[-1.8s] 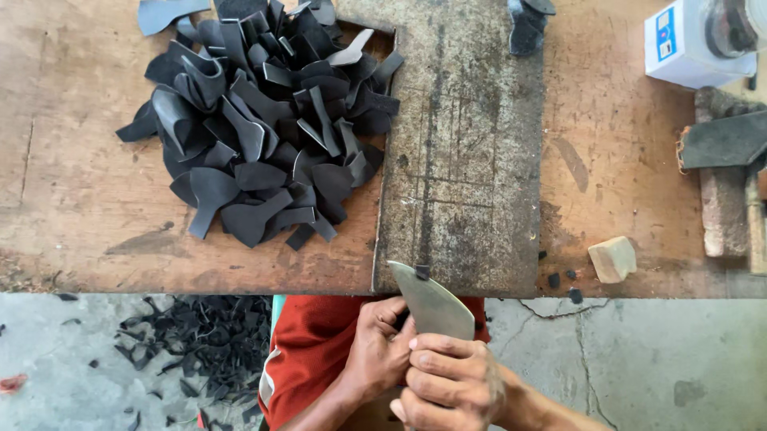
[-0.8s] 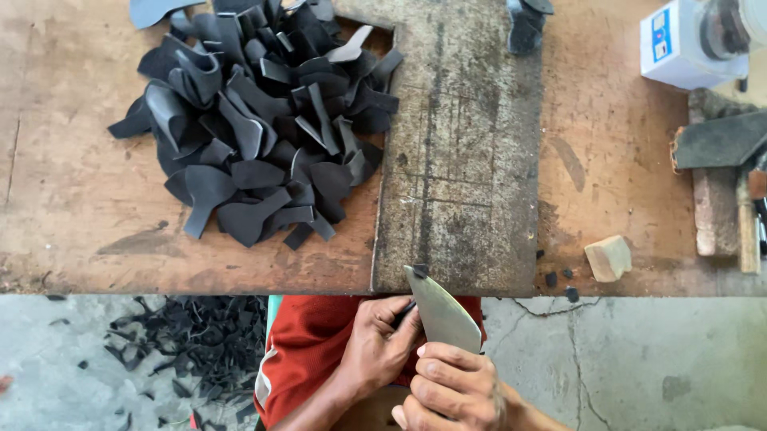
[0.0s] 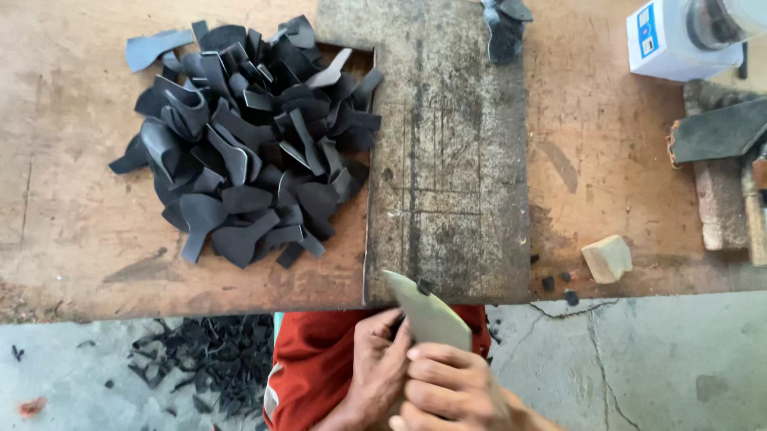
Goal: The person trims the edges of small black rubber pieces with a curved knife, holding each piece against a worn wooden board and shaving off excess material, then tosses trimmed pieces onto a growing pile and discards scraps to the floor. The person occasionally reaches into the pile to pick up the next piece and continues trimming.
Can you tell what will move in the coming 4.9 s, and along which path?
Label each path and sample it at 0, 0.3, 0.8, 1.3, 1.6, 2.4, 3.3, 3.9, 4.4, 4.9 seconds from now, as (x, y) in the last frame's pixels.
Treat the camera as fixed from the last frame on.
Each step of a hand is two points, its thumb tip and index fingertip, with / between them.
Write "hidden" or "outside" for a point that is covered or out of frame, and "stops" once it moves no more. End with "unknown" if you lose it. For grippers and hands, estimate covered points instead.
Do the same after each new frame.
curved steel knife: (435, 323) (445, 328) (420, 314) (450, 331) (445, 328) (414, 308) (403, 303) (469, 344) (452, 324) (481, 267)
small black rubber piece: (406, 318) (406, 317) (401, 320) (403, 321) (403, 319) hidden hidden (415, 309) (413, 313) (425, 322)
left hand: (422, 307)/(436, 306) (421, 317)/(430, 329) (421, 335)/(428, 339) (414, 318)/(423, 339) (420, 318)/(430, 332) (404, 334)/(414, 338) (404, 327)/(401, 320) (418, 309)/(424, 340) (421, 314)/(432, 340) (416, 316)/(439, 339)
right hand: (399, 420)/(407, 409) (405, 415)/(418, 408) (402, 408)/(397, 399) (418, 420)/(438, 414) (411, 415)/(432, 408) (392, 414)/(399, 399) (373, 407)/(373, 392) (446, 413)/(462, 417) (409, 416)/(437, 408) (457, 338)/(471, 336)

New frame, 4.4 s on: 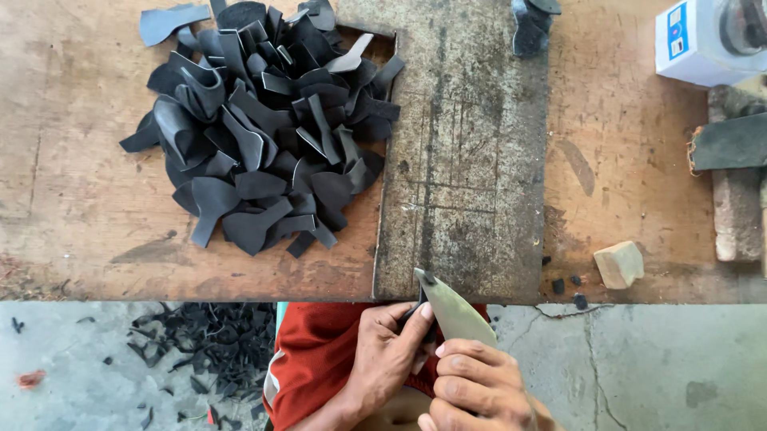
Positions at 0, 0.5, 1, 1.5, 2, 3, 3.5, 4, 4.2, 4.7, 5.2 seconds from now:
curved steel knife: (460, 321) (496, 266) (555, 292) (601, 277) (607, 272) (461, 328) (467, 317) (472, 322) (473, 327) (473, 326) (464, 320)
small black rubber piece: (418, 306) (432, 317) (429, 225) (425, 238) (425, 236) (388, 292) (403, 283) (401, 284) (405, 286) (407, 287) (411, 288)
left hand: (427, 309)/(436, 335) (423, 310)/(445, 334) (426, 234)/(420, 202) (425, 191)/(432, 200) (420, 266)/(419, 224) (405, 297)/(415, 307) (423, 286)/(439, 304) (425, 287)/(439, 310) (426, 290)/(441, 316) (429, 289)/(444, 321) (433, 297)/(433, 320)
right hand: (413, 410)/(442, 404) (468, 336)/(482, 335) (520, 351)/(536, 355) (564, 355)/(576, 356) (585, 339)/(593, 345) (419, 420)/(450, 409) (418, 430)/(442, 397) (439, 400)/(455, 406) (435, 403)/(455, 408) (429, 405)/(452, 403) (424, 398)/(447, 404)

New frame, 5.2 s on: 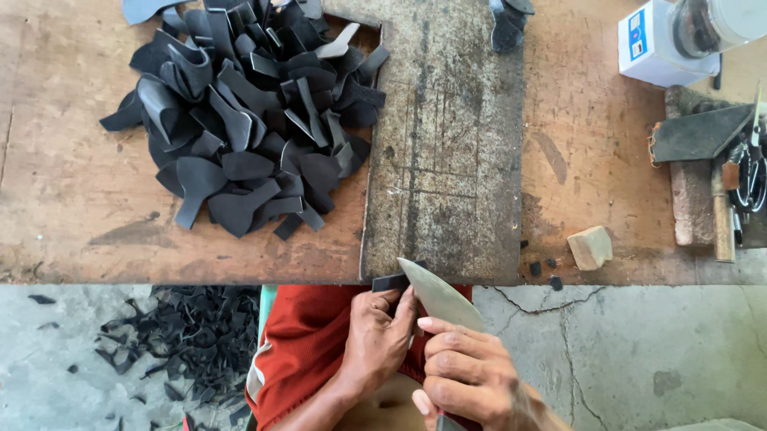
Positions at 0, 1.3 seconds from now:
curved steel knife: (446, 305) (428, 296)
left hand: (415, 288)/(416, 311) (420, 310)/(425, 313)
right hand: (409, 382)/(431, 386) (396, 379)/(417, 379)

